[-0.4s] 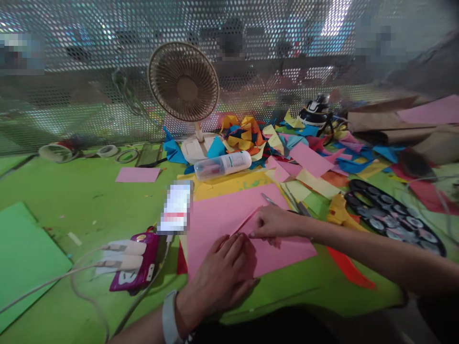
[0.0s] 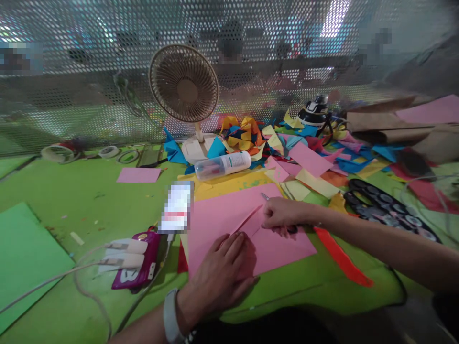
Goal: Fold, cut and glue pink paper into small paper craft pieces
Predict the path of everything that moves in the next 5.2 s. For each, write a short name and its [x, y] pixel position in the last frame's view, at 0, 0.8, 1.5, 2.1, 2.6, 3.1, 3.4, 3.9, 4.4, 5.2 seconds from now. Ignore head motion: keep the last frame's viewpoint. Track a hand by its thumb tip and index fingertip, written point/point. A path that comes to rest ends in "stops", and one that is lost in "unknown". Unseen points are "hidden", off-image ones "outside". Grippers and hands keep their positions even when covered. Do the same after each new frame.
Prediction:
folded pink paper piece: [246, 227] [248, 228] [246, 230] [251, 228] [246, 229] [238, 234] [239, 234] [239, 233] [241, 228] [242, 227]
left hand: [256, 281]/[251, 247] [255, 238]/[246, 261] [250, 274]/[247, 233] [239, 245]/[250, 225] [231, 243]/[242, 223] [236, 255]/[242, 243] [245, 274]/[243, 248] [244, 276]/[244, 247] [249, 277]/[243, 241] [241, 268]/[245, 234]
right hand: [265, 230]/[274, 231] [255, 235]/[268, 235] [262, 234]/[271, 235] [256, 249]/[276, 257] [251, 245]/[246, 244] [246, 236]/[246, 238] [244, 236]/[244, 232] [243, 230]/[243, 231] [251, 228]/[249, 231] [258, 233]/[250, 232]

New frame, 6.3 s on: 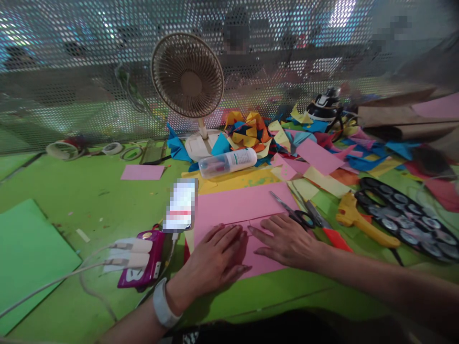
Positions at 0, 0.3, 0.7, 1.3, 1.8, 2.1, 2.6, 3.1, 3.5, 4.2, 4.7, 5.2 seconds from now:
folded pink paper piece: [247, 226] [247, 227] [247, 227] [247, 227] [247, 227] [247, 228] [246, 230] [249, 230] [247, 230] [242, 233] [251, 209] [244, 215]
left hand: [246, 270]/[248, 234] [247, 272]/[247, 235] [248, 271]/[246, 234] [249, 269]/[246, 235] [247, 268]/[246, 237] [250, 271]/[244, 237] [249, 271]/[244, 243] [245, 248]/[240, 237] [251, 234]/[239, 257] [235, 242]/[223, 266] [248, 250]/[241, 256] [246, 215]/[239, 227]
right hand: [258, 252]/[250, 229] [259, 251]/[251, 228] [258, 249]/[252, 228] [257, 255]/[251, 233] [257, 258]/[252, 237] [255, 233]/[263, 237] [251, 239]/[262, 248] [259, 239]/[266, 247] [257, 241]/[267, 248] [255, 232]/[264, 239] [265, 213]/[266, 217] [264, 218]/[253, 215]

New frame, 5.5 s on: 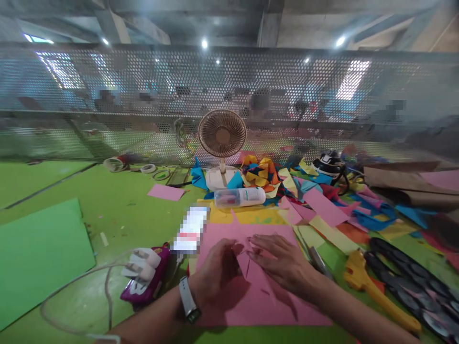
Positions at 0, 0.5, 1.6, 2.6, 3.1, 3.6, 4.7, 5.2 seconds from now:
folded pink paper piece: [243, 248] [244, 262] [246, 241] [244, 228] [245, 228] [246, 230] [245, 228] [246, 225]
left hand: [245, 244]/[247, 250] [251, 251]/[245, 264] [251, 241]/[256, 239] [255, 241]/[252, 244] [253, 240]/[255, 243] [255, 247]/[252, 253] [259, 244]/[259, 246] [259, 245]/[259, 243]
right hand: [266, 262]/[249, 256] [262, 281]/[249, 282] [268, 261]/[253, 260] [257, 256]/[256, 256] [259, 248]/[260, 254] [259, 246]/[261, 253] [259, 248]/[260, 254] [259, 250]/[259, 253]

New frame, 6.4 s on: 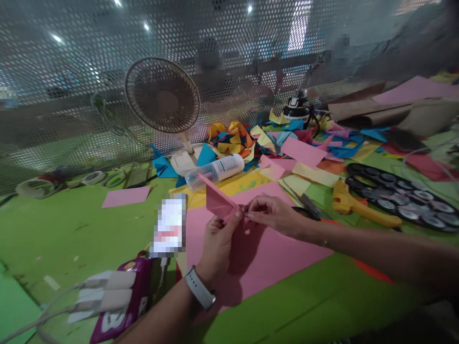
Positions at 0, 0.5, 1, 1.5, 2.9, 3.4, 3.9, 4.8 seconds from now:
folded pink paper piece: [222, 203] [222, 202] [223, 201] [224, 203] [229, 207] [228, 213] [232, 207] [250, 194]
left hand: [244, 213]/[244, 210] [243, 213]/[245, 210] [243, 213]/[248, 213] [243, 214]/[249, 217] [252, 221]/[253, 235] [255, 223]/[260, 248] [256, 224]/[259, 242] [235, 210]/[236, 209]
right hand: [247, 217]/[249, 217] [246, 217]/[245, 227] [244, 219]/[244, 230] [243, 219]/[243, 232] [249, 213]/[259, 224] [249, 215]/[264, 225] [251, 211]/[264, 221] [258, 193]/[262, 206]

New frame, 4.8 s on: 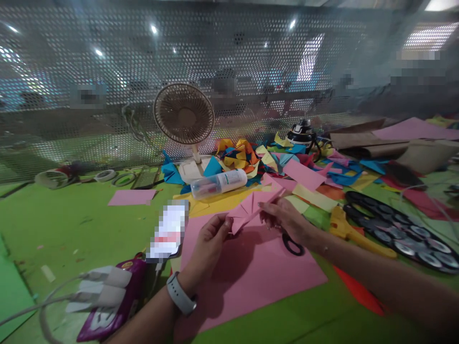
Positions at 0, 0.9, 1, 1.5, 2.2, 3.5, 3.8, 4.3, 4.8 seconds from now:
folded pink paper piece: [251, 208] [232, 217] [232, 218] [241, 223] [238, 219] [239, 221] [239, 221] [238, 221] [235, 217]
left hand: [235, 221]/[236, 221] [230, 219]/[235, 228] [234, 221]/[237, 230] [243, 231]/[241, 239] [244, 236]/[248, 238] [247, 236]/[252, 241] [247, 236]/[251, 241] [246, 234]/[253, 239] [238, 228]/[243, 233]
right hand: [259, 208]/[262, 221] [260, 226]/[245, 216] [259, 237]/[242, 236] [256, 254]/[241, 250] [249, 237]/[254, 245] [249, 238]/[258, 247] [249, 238]/[259, 249] [250, 236]/[258, 247] [257, 217]/[260, 221]

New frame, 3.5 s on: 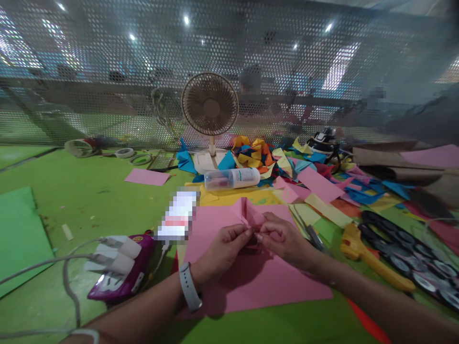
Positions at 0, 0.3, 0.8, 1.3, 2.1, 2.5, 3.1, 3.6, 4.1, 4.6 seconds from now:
left hand: [258, 233]/[261, 238] [257, 233]/[260, 238] [256, 231]/[262, 237] [249, 223]/[252, 229] [251, 227]/[256, 238] [251, 226]/[257, 239] [258, 232]/[264, 251] [258, 233]/[263, 248] [260, 236]/[262, 250] [260, 236]/[262, 251]
right hand: [257, 235]/[265, 246] [258, 235]/[266, 248] [259, 234]/[265, 246] [269, 216]/[271, 221] [257, 230]/[256, 240] [260, 225]/[259, 246] [261, 231]/[262, 250] [260, 231]/[264, 246] [260, 234]/[259, 246] [261, 229]/[259, 250]

